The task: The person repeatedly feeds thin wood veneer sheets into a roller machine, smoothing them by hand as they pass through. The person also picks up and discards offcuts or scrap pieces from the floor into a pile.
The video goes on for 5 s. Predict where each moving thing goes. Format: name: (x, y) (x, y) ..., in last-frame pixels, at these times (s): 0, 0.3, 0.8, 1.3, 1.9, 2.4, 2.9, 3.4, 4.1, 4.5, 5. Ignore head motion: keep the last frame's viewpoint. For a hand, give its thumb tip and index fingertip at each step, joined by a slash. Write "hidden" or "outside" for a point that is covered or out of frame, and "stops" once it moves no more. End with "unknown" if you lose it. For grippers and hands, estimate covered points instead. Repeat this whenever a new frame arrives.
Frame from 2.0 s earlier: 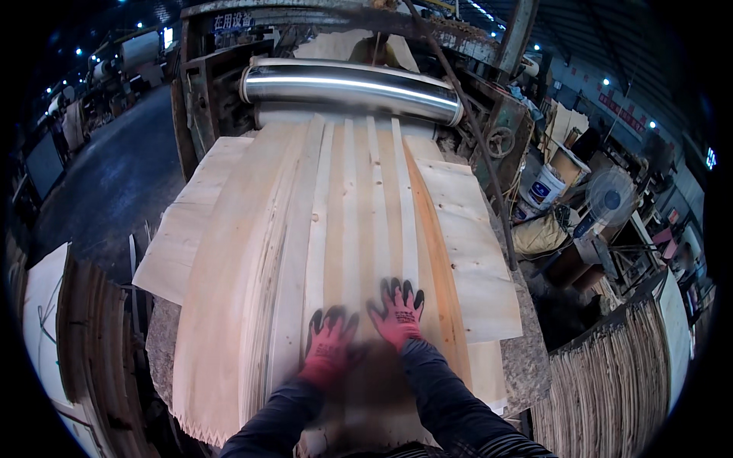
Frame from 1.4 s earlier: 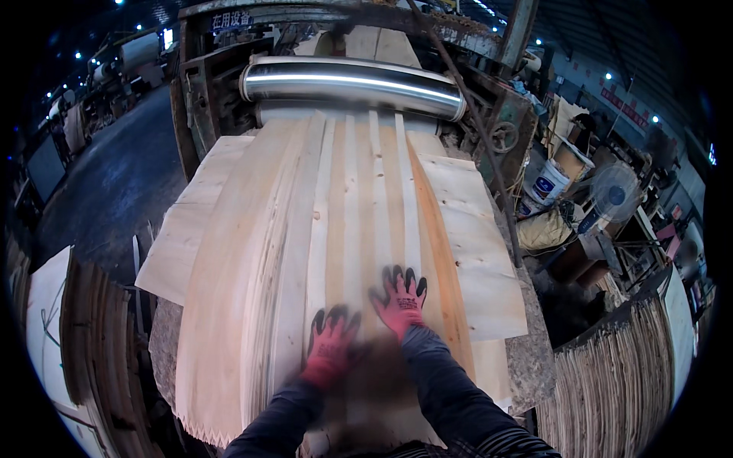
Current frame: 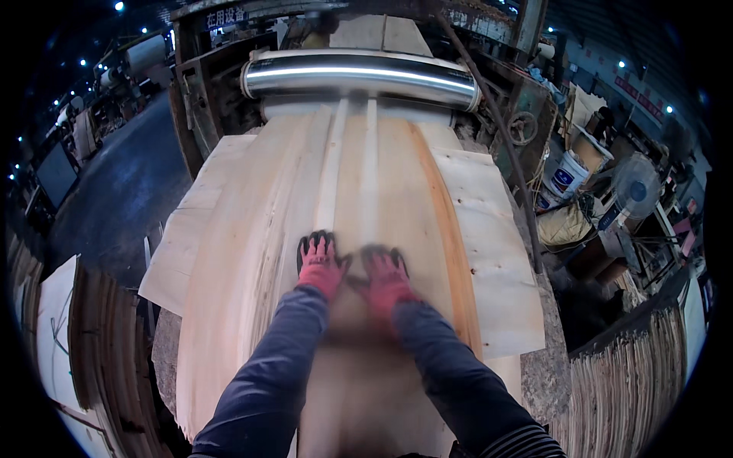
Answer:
narrow pale veneer strip: (330, 177) (310, 157) (310, 157) hidden hidden hidden hidden hidden hidden hidden hidden
narrow pale veneer strip: (371, 172) (349, 149) (349, 149) hidden hidden hidden hidden hidden hidden hidden hidden
narrow pale veneer strip: hidden hidden (282, 280) (287, 284) (292, 282) (350, 286) (408, 269) (415, 178) (390, 132) hidden hidden
narrow pale veneer strip: hidden hidden hidden hidden hidden hidden (385, 290) (379, 255) (400, 257) (399, 256) (397, 233)
gray-streaked veneer strip: hidden hidden hidden hidden hidden (271, 356) (323, 346) (336, 259) (326, 279) (329, 273) (347, 247)
brown-streaked veneer strip: hidden hidden hidden hidden hidden hidden (300, 264) (300, 264) (300, 264) (300, 264) (317, 240)
left hand: (348, 266)/(331, 241) (295, 363)/(281, 328) (318, 432)/(300, 401) (300, 437)/(282, 408) (350, 444)/(332, 407) (378, 450)/(368, 420) (388, 438)/(369, 403) (374, 441)/(360, 409) (373, 427)/(356, 401) (373, 415)/(362, 388) (347, 389)/(333, 359)
right hand: (358, 285)/(370, 258) (325, 349)/(332, 312) (313, 405)/(313, 373) (290, 377)/(307, 342) (317, 359)/(320, 326) (351, 359)/(358, 326) (403, 353)/(423, 325) (412, 243)/(429, 225) (396, 377)/(404, 344) (391, 399)/(397, 367) (371, 373)/(372, 339)

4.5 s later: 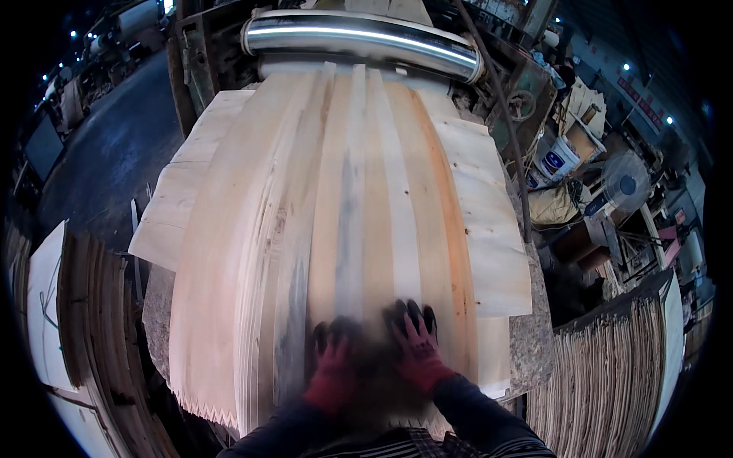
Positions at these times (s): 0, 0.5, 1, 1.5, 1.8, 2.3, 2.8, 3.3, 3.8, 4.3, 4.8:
narrow pale veneer strip: (401, 206) (401, 183) (409, 124) (396, 83) (396, 83) hidden hidden hidden hidden hidden hidden
gray-streaked veneer strip: (349, 206) (360, 187) (381, 128) (369, 81) (369, 81) hidden hidden hidden hidden hidden hidden
brown-streaked veneer strip: (301, 212) (323, 184) (338, 119) (329, 78) (329, 78) hidden hidden hidden hidden hidden hidden
narrow pale veneer strip: hidden hidden hidden hidden hidden hidden hidden hidden (367, 225) (379, 145) (375, 95)
narrow pale veneer strip: hidden hidden hidden hidden hidden hidden hidden hidden (403, 223) (405, 143) (406, 92)
left hand: (372, 369)/(361, 340) (344, 343)/(330, 311) (349, 212)/(334, 183) (292, 392)/(267, 350) (325, 408)/(301, 372) (314, 389)/(292, 355) (345, 358)/(327, 318) (322, 340)/(310, 311) (361, 362)/(349, 322) (368, 246)/(358, 214) (270, 345)/(248, 311)
right hand: (388, 353)/(394, 320) (367, 327)/(369, 291) (375, 197)/(385, 170) (321, 358)/(313, 314) (302, 361)/(302, 328) (360, 358)/(382, 321) (351, 314)/(363, 277) (331, 327)/(333, 294) (389, 337)/(408, 304) (398, 225)/(416, 207) (291, 333)/(292, 290)

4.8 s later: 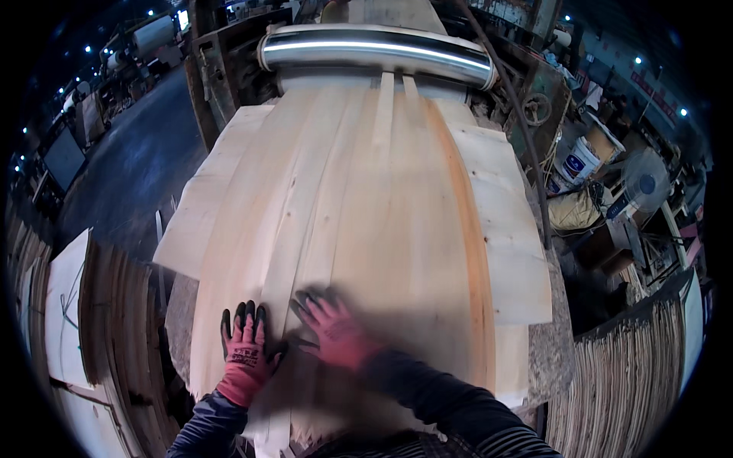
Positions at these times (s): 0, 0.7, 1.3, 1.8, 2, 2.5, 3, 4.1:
narrow pale veneer strip: hidden (301, 267) (356, 137) (344, 111) (344, 111) hidden hidden hidden
narrow pale veneer strip: hidden (386, 269) (407, 143) (395, 112) (395, 112) hidden hidden hidden
narrow pale veneer strip: hidden hidden hidden hidden (263, 302) (291, 279) (325, 220) (331, 109)
narrow pale veneer strip: hidden hidden hidden hidden (316, 277) (397, 313) (425, 225) (387, 110)
left hand: (287, 353)/(267, 320) (349, 355)/(330, 318) (358, 217)/(344, 194) (257, 333)/(241, 297) (282, 395)/(267, 362) (335, 380)/(324, 348) (358, 340)/(342, 307) (289, 409)/(267, 376)
right hand: (308, 341)/(310, 300) (386, 356)/(403, 323) (393, 227)/(408, 202) (285, 335)/(284, 296) (331, 346)/(334, 311) (358, 387)/(366, 350) (392, 337)/(410, 302) (333, 355)/(331, 322)

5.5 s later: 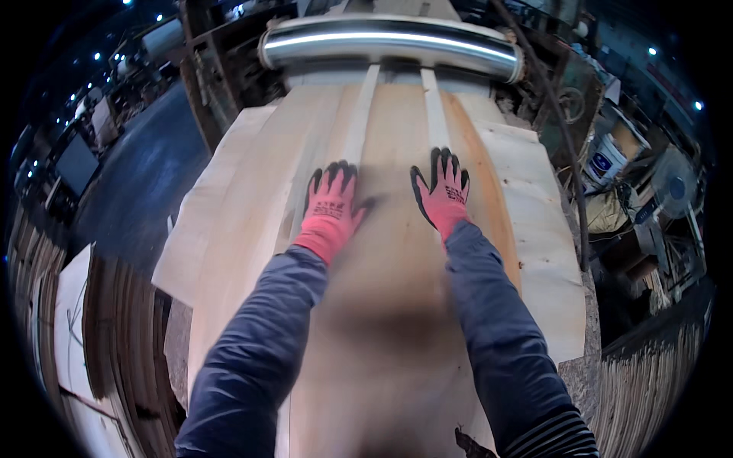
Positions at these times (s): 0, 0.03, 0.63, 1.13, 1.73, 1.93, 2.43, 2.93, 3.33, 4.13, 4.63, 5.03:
narrow pale veneer strip: (360, 126) (348, 128) (317, 105) hidden hidden hidden hidden hidden hidden hidden hidden hidden
narrow pale veneer strip: (435, 120) (426, 120) (388, 105) hidden hidden hidden hidden hidden hidden hidden hidden hidden
narrow pale veneer strip: hidden hidden (318, 329) (317, 294) (350, 127) (317, 122) (317, 122) hidden hidden hidden hidden hidden
narrow pale veneer strip: hidden hidden (328, 353) (415, 282) (417, 114) (418, 119) (418, 119) hidden hidden hidden hidden hidden
narrow pale veneer strip: hidden hidden hidden hidden hidden (264, 238) (227, 399) (303, 296) (329, 176) (276, 112) hidden hidden
narrow pale veneer strip: hidden hidden hidden hidden hidden hidden (346, 439) (418, 333) (398, 178) (366, 112) hidden hidden
narrow pale veneer strip: hidden hidden hidden hidden hidden hidden (275, 233) (275, 233) (275, 233) (299, 286) (337, 245) (339, 112)
left hand: (351, 216)/(340, 180) (340, 222)/(328, 186) (309, 456)/(288, 425) (376, 402)/(354, 363) (351, 203)/(338, 168) (262, 304)/(241, 267) (301, 447)/(278, 416) (348, 385)/(331, 350) (341, 267)/(328, 237) (294, 412)/(281, 385) (232, 457)/(202, 438) outside
right hand: (405, 187)/(431, 161) (392, 196)/(417, 166) (358, 416)/(362, 382) (409, 378)/(426, 347) (399, 165)/(418, 141) (300, 303)/(300, 262) (364, 410)/(372, 383) (371, 375)/(383, 338) (383, 253)/(388, 224) (268, 415)/(265, 377) (317, 374)/(316, 337) (304, 201)/(310, 166)

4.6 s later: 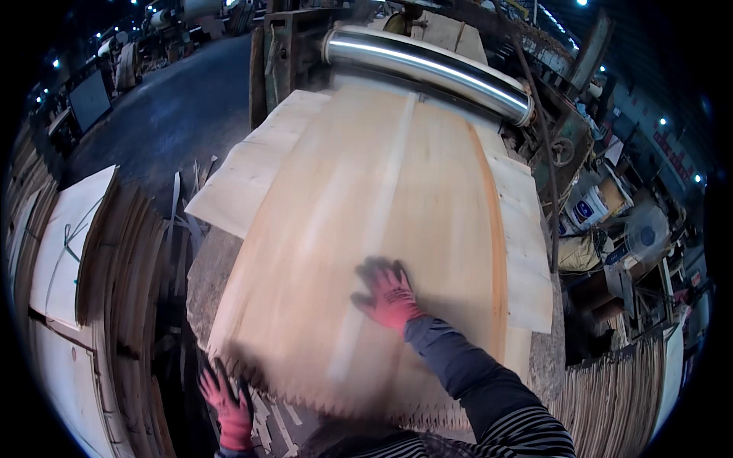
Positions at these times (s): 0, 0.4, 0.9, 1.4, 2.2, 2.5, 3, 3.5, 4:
bundle of narrow veneer strips: hidden hidden (203, 367) (207, 371) (184, 379) (182, 403) (147, 420) (112, 338) (321, 225)
narrow pale veneer strip: (380, 212) (404, 118) hidden hidden hidden hidden hidden hidden hidden
left hand: (243, 390)/(217, 364) (233, 441)/(207, 428) (236, 436)/(222, 434) (246, 390)/(227, 390) (228, 434)/(216, 436) outside outside outside (266, 338)/(246, 299)
right hand: (358, 300)/(364, 269) (371, 171)/(383, 148) (255, 402)/(238, 372) (272, 435)/(269, 422) (237, 396)/(238, 400) (244, 429)/(252, 425) (229, 454)/(229, 444) (165, 439)/(156, 417) (342, 257)/(376, 243)

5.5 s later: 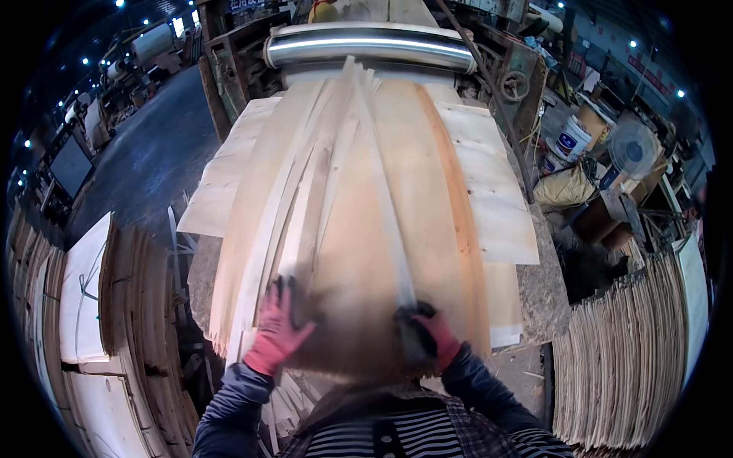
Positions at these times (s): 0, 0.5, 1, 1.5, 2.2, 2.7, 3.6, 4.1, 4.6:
bundle of narrow veneer strips: (304, 189) (307, 181) (294, 192) (313, 155) (313, 155) (313, 155) (313, 155) (305, 157) (313, 147)
narrow grayish veneer strips: (386, 200) (405, 188) (389, 199) (416, 163) (415, 85) hidden hidden hidden hidden
narrow tan veneer strip: hidden hidden hidden hidden hidden hidden (389, 157) (400, 167) (412, 117)
left hand: (311, 325)/(284, 286) (316, 324)/(293, 288) (295, 295)/(293, 271) (324, 263)/(328, 251) (338, 287)/(342, 266) (325, 290)/(327, 264) (360, 311)/(362, 297) (323, 210)/(318, 192) (312, 193)/(297, 167)
right hand: (411, 317)/(409, 310) (416, 307)/(421, 301) (441, 324)/(444, 331) (442, 246)/(439, 255) (405, 300)/(423, 263) (413, 264)/(406, 253) (402, 266)/(397, 250) (410, 244)/(415, 234) (409, 150)/(417, 147)

